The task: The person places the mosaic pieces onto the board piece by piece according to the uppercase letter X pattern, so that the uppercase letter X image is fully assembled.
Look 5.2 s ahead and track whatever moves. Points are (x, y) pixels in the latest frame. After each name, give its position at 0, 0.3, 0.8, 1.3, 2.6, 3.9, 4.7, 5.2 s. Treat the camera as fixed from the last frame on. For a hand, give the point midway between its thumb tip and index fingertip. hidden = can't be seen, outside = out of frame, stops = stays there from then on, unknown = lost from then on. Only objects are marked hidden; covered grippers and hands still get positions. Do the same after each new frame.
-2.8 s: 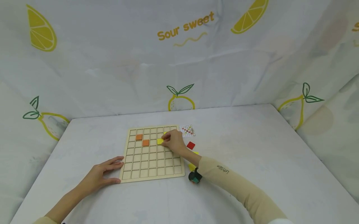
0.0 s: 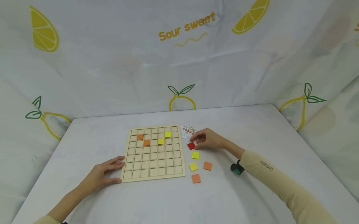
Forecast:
red square tile: (191, 146) (191, 145) (194, 142) (196, 141) (169, 146) (156, 149) stops
right hand: (196, 145) (197, 146) (200, 143) (203, 142) (175, 148) (161, 149) stops

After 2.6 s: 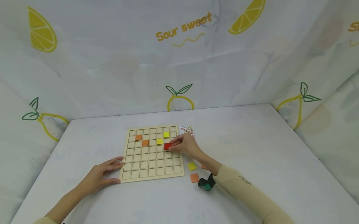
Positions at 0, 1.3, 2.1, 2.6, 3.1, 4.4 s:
red square tile: (168, 146) (155, 149) stops
right hand: (173, 148) (159, 149) (158, 149) (159, 148) (174, 151) (200, 157)

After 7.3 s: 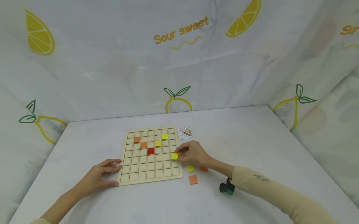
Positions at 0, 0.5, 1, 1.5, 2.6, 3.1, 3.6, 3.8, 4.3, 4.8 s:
yellow square tile: (174, 156) (160, 157) (148, 158) (145, 159) stops
right hand: (181, 158) (166, 159) (154, 159) (150, 159) (148, 158) (156, 154) (184, 151) (192, 152) (207, 161) (213, 167)

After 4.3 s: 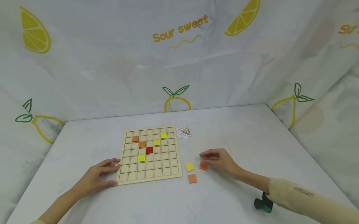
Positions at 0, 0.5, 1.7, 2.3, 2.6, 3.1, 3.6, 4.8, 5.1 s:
orange square tile: (203, 166) (203, 166) (197, 160) (182, 157) (175, 156) (165, 156) (161, 156) (158, 156) (158, 156)
right hand: (206, 160) (212, 167) (204, 162) (188, 158) (181, 157) (171, 157) (166, 157) (164, 157) (163, 157)

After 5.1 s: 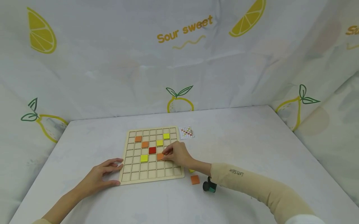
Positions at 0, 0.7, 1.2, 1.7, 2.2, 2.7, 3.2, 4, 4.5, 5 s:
yellow square tile: (192, 170) (192, 170) (192, 170) (192, 170) (192, 168) (192, 165) (184, 161) (162, 162) (150, 166) (140, 167)
right hand: (166, 158) (169, 153) (191, 153) (199, 162) (198, 167) (197, 167) (190, 162) (167, 164) (155, 167) (145, 169)

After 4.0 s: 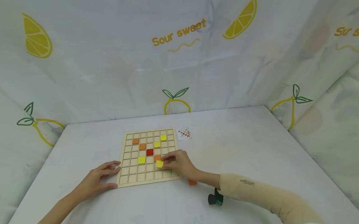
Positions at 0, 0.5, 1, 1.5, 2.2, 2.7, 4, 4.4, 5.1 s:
yellow square tile: (159, 164) (147, 167) (137, 169) (135, 169) stops
orange square tile: (192, 182) (192, 182) (192, 182) (192, 182) (192, 182) (192, 182) (192, 182) (193, 181) (188, 172)
right hand: (165, 165) (152, 168) (142, 171) (138, 170) (138, 170) (137, 168) (197, 180) (198, 183) (193, 175)

